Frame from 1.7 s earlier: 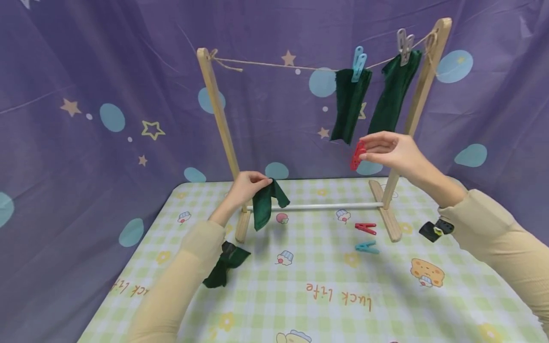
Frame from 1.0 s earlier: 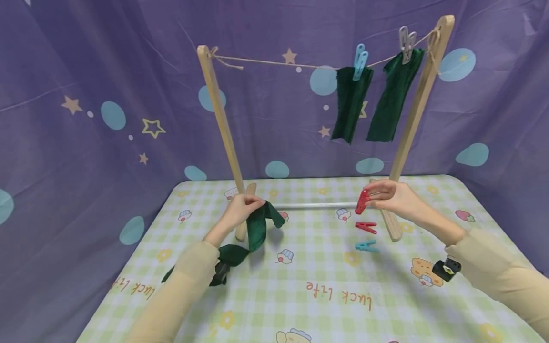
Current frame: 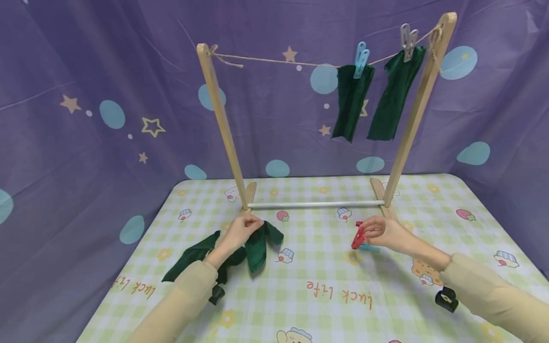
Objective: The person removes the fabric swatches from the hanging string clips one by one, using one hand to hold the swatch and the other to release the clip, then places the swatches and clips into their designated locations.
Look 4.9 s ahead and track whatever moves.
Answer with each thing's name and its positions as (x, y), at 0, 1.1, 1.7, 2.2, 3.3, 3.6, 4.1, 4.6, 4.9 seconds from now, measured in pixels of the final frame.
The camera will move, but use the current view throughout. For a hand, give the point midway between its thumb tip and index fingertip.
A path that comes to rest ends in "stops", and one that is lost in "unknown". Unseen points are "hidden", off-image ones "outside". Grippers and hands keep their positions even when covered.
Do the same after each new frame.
dark green fabric swatch: (259, 243) (259, 254) stops
red clothespin: (359, 237) (368, 252) (369, 258) stops
left hand: (257, 223) (248, 246) (245, 251) (243, 251) (252, 199) (259, 186) (276, 170) (291, 149) (302, 138)
right hand: (357, 234) (367, 250) (370, 257) (371, 257) (373, 200) (377, 180) (377, 150) (377, 119) (378, 98)

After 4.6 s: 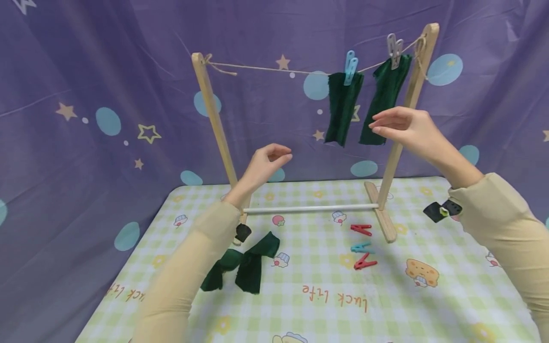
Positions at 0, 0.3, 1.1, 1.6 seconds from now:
left hand: (285, 154) (295, 143) (319, 118) (326, 115)
right hand: (367, 124) (367, 104) (361, 62) (355, 55)

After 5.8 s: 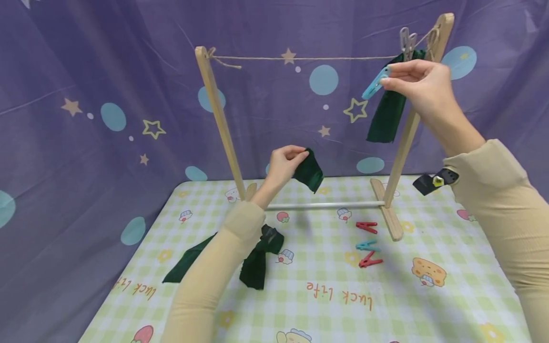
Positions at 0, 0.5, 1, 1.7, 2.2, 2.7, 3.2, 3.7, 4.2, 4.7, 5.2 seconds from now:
dark green fabric swatch: (309, 171) (303, 183) (299, 197) (296, 218) (293, 234) (291, 245) (287, 254) (284, 258) stops
light blue clothespin: (376, 84) (375, 103) (375, 134) (374, 175) (370, 197) (367, 219) (366, 237) (366, 248) (369, 259) (372, 268) (375, 272)
left hand: (302, 152) (296, 165) (293, 180) (290, 201) (289, 216) (287, 228) (284, 239) (280, 246) (277, 252) (277, 256) (275, 260)
right hand: (379, 76) (376, 97) (374, 126) (373, 168) (371, 193) (367, 213) (365, 229) (366, 243) (369, 252) (372, 262) (377, 266)

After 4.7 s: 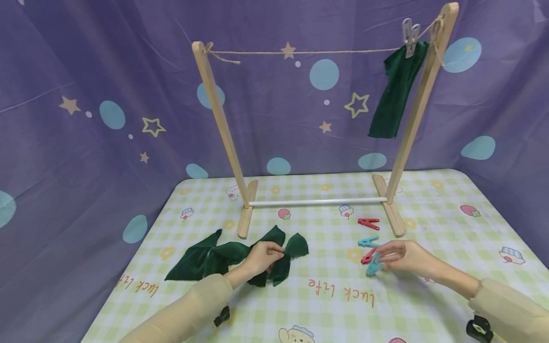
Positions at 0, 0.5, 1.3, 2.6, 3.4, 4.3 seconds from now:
left hand: (278, 253) (276, 257) (274, 255) (304, 186) (332, 151) (357, 124)
right hand: (374, 259) (379, 263) (381, 266) (401, 173) (418, 115) (427, 30)

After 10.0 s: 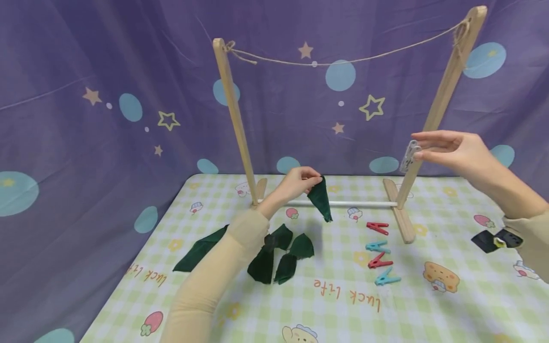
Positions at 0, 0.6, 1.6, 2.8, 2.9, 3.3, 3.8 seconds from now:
dark green fabric swatch: (320, 197) (319, 216) (318, 244) (317, 250) stops
gray clothespin: (409, 156) (396, 190) (389, 225) (387, 272) (387, 275) (388, 282) (390, 285)
left hand: (316, 178) (314, 199) (315, 227) (307, 256) (307, 258) (305, 263) (303, 266)
right hand: (408, 146) (393, 183) (388, 219) (389, 267) (390, 270) (391, 277) (394, 282)

